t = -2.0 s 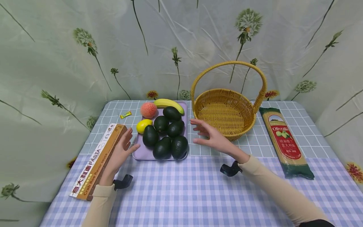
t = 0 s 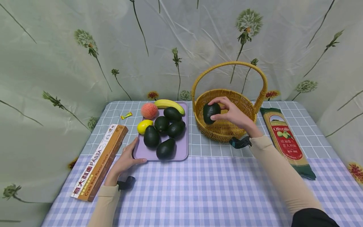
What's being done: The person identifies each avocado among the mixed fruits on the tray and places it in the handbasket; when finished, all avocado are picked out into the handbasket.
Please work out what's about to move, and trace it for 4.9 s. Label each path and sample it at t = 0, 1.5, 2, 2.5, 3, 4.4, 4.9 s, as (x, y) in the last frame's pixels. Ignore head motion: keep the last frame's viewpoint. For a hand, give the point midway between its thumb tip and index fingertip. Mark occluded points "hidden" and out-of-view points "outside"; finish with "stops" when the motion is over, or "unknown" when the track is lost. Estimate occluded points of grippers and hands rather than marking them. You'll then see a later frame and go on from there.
dark green avocado: (166, 149) (166, 149) (166, 149) (166, 149) (166, 149) (201, 127) (227, 109)
right hand: (209, 112) (207, 104) (212, 101) (194, 124) (170, 144) (198, 127) (225, 107)

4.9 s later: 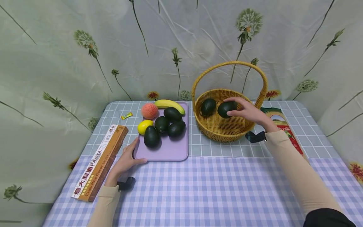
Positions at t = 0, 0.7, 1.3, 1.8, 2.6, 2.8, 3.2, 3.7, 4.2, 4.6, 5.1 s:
dark green avocado: (227, 109) (226, 101) (225, 104) stops
dark green avocado: (176, 129) (176, 129) (176, 129) (176, 129) (176, 129) (176, 129) (176, 129) (175, 131) (181, 125) (209, 115) (233, 111)
right hand: (225, 107) (222, 98) (223, 100) (224, 102) (186, 128) (179, 130) (171, 128) (170, 130) (177, 126) (206, 114) (230, 109)

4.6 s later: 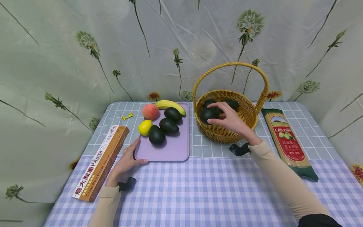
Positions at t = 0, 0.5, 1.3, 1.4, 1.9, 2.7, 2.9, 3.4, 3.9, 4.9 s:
dark green avocado: (210, 115) (234, 112) (236, 116) stops
dark green avocado: (157, 135) (157, 135) (157, 135) (157, 135) (157, 135) (157, 135) (157, 135) (156, 136) (165, 133) (214, 115)
right hand: (207, 114) (232, 110) (235, 113) (235, 112) (219, 116) (163, 130) (155, 132) (150, 138) (162, 134) (212, 113)

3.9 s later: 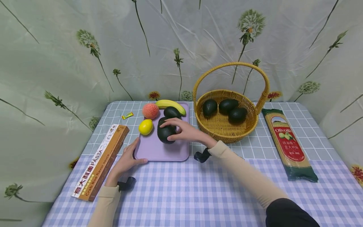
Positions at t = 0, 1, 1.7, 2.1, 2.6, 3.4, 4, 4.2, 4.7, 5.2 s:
dark green avocado: (166, 133) (214, 115) (208, 120) stops
dark green avocado: (163, 121) (163, 121) (163, 121) (163, 121) (163, 121) (166, 124) (166, 125) (171, 123) (214, 114) (232, 112)
right hand: (162, 133) (212, 113) (207, 118) (209, 113) (184, 120) (160, 123) (160, 127) (165, 124) (211, 112) (226, 109)

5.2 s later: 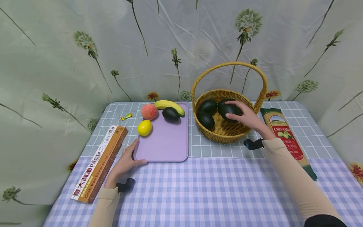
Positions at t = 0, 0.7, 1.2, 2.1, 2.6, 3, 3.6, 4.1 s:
dark green avocado: (230, 112) (220, 118) stops
right hand: (225, 109) (219, 116) (219, 111) (175, 114) (165, 111) (164, 115) (163, 114) unknown

